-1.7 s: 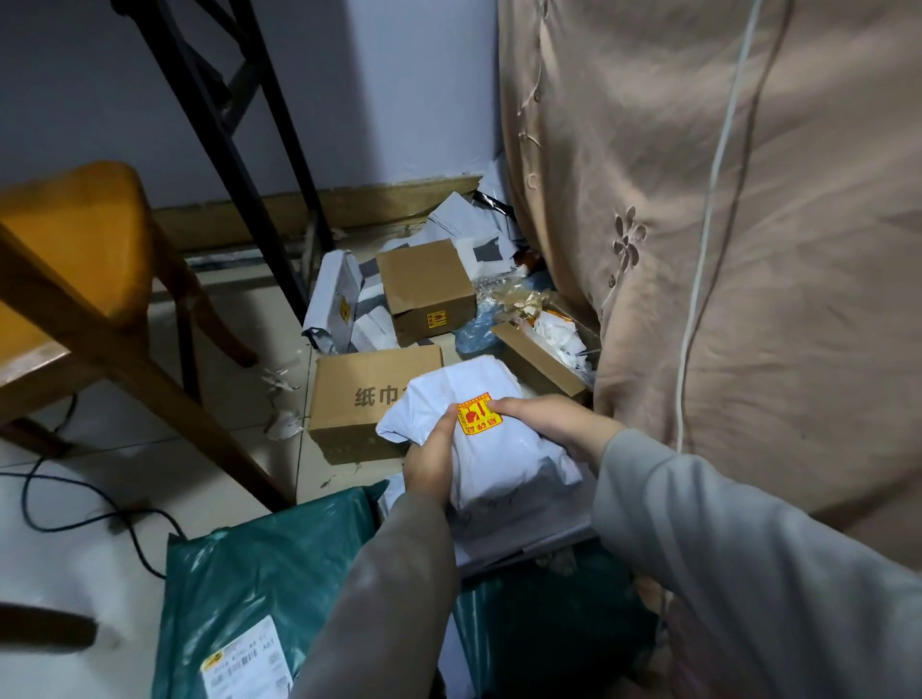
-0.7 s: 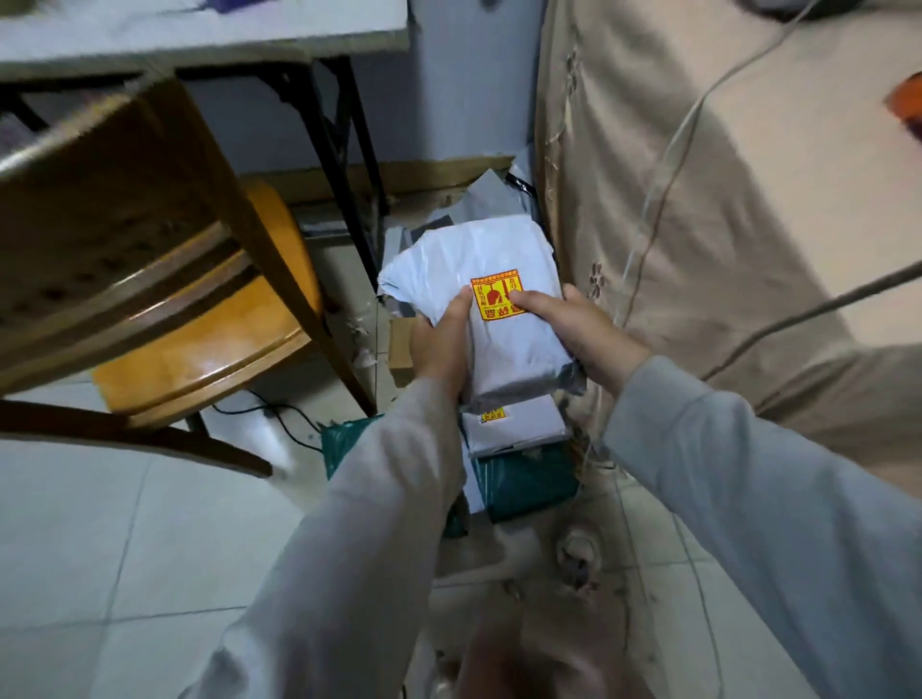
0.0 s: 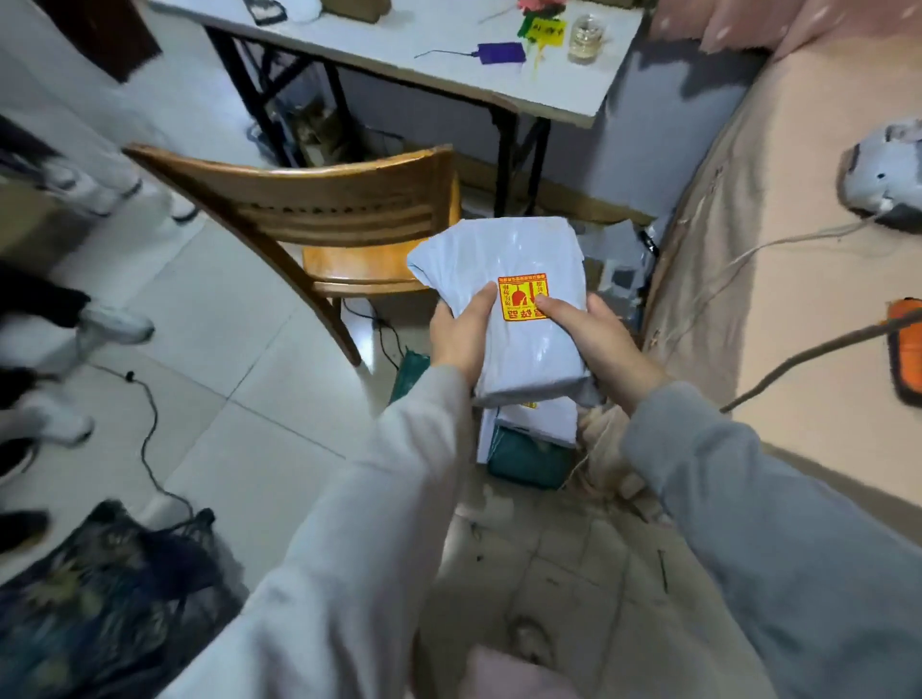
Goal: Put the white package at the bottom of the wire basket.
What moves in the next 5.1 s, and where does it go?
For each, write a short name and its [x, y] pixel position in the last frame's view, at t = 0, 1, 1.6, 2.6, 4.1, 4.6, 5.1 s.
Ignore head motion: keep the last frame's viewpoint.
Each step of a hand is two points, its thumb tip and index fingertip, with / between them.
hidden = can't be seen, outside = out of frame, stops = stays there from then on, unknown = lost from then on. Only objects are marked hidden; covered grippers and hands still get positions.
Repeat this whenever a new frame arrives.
white plastic package with yellow sticker: [516, 307] outside hidden outside hidden outside outside

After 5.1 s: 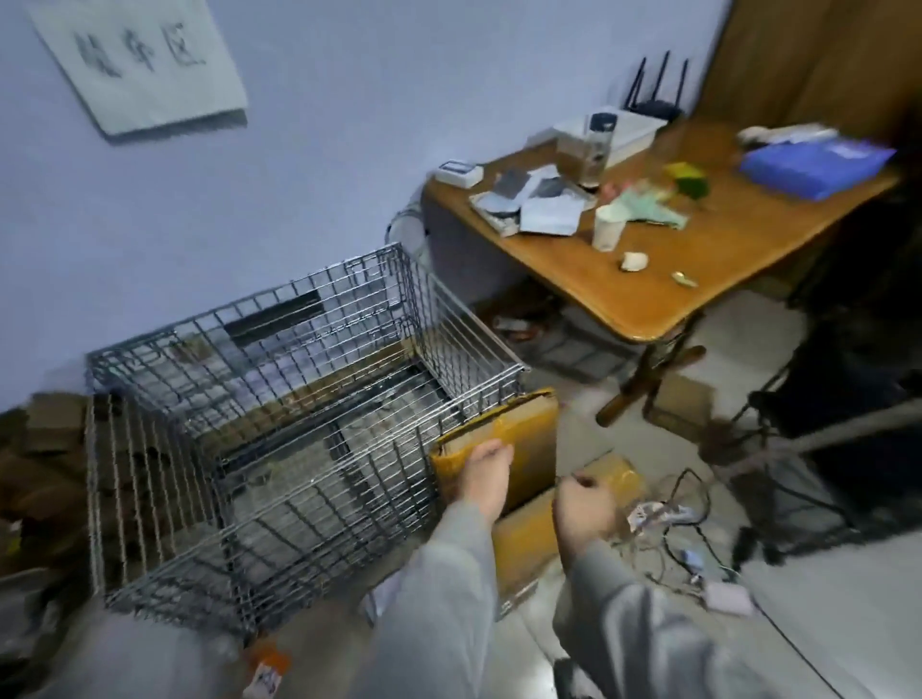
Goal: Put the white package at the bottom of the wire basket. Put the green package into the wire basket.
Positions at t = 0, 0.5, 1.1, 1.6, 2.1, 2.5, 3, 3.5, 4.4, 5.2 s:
left hand: [517, 451]/[515, 444] [905, 410]/[899, 411] outside unknown
right hand: [575, 484]/[573, 480] outside outside unknown

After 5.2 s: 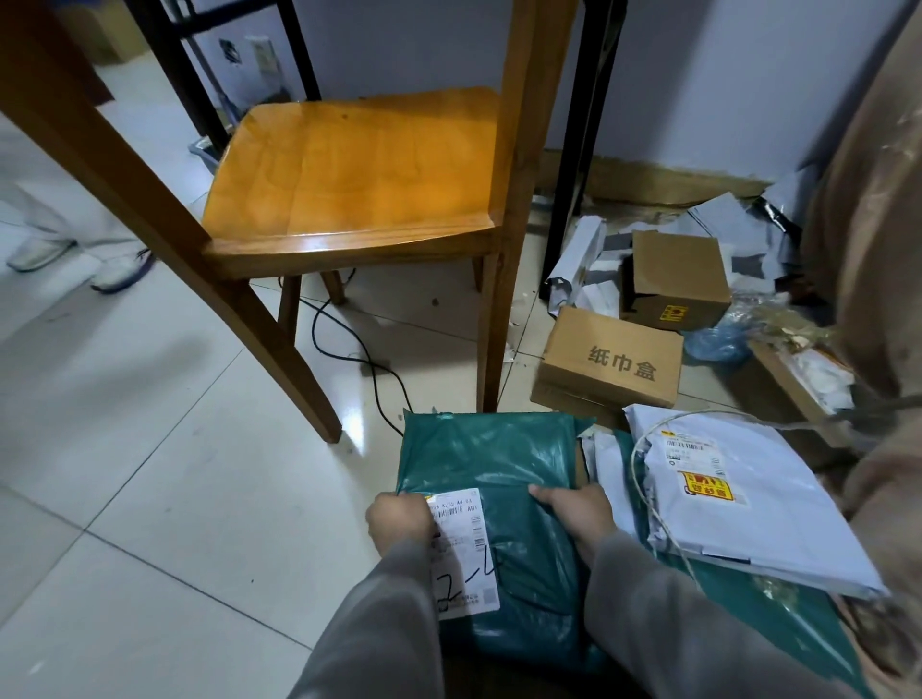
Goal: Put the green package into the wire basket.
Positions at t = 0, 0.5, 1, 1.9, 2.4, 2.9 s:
green plastic package with white label: [497, 536] [448, 503] hidden hidden hidden hidden
left hand: [402, 504]/[402, 510] [245, 462]/[261, 482] unknown
right hand: [522, 490]/[555, 493] [483, 406]/[523, 432] unknown

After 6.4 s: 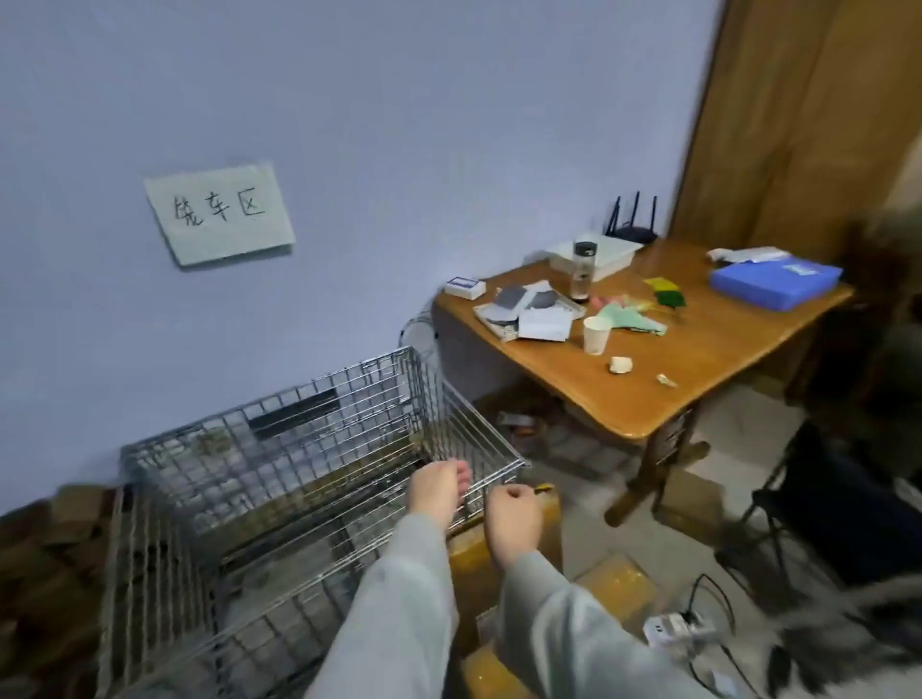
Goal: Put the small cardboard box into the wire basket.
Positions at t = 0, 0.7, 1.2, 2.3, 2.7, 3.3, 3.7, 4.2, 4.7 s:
left hand: [455, 478]/[472, 478] outside outside unknown
right hand: [501, 495]/[494, 494] outside outside unknown

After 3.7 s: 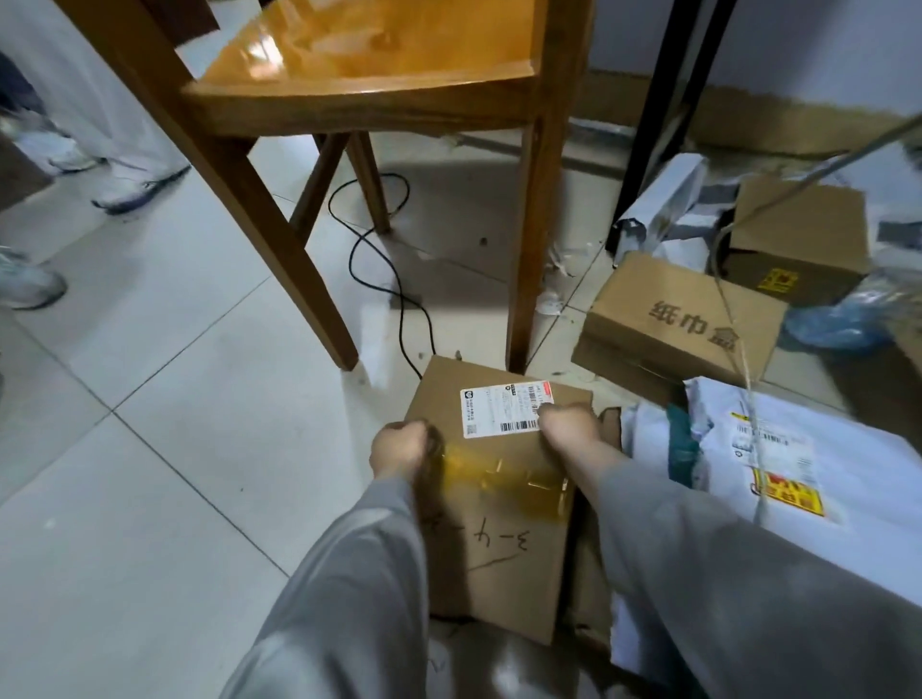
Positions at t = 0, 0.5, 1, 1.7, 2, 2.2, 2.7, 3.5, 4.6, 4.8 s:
small cardboard box with yellow tape and white label: [493, 490] [486, 491] [457, 473] hidden hidden hidden hidden hidden hidden hidden
left hand: [427, 427]/[431, 435] [414, 440]/[404, 454] [337, 409]/[341, 449] unknown
right hand: [543, 407]/[558, 415] [544, 411]/[554, 425] [520, 382]/[543, 382] unknown

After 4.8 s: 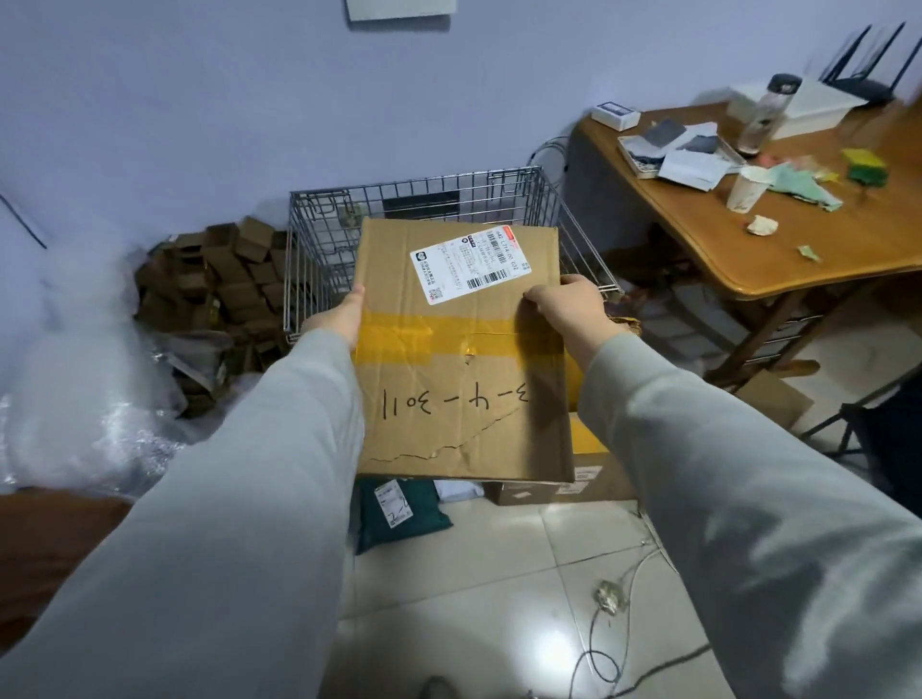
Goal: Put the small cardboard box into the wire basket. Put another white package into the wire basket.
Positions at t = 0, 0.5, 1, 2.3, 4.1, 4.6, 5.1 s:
small cardboard box with yellow tape and white label: [461, 347] [429, 345] [415, 380] [409, 480] [449, 502] hidden hidden
left hand: [361, 277]/[333, 324] [337, 287]/[315, 329] [334, 342]/[326, 367] [369, 472]/[361, 484] [524, 252]/[519, 261] outside outside
right hand: [529, 290]/[549, 280] [484, 289]/[505, 279] [452, 326]/[467, 316] [429, 454]/[435, 454] [582, 248]/[577, 259] unknown

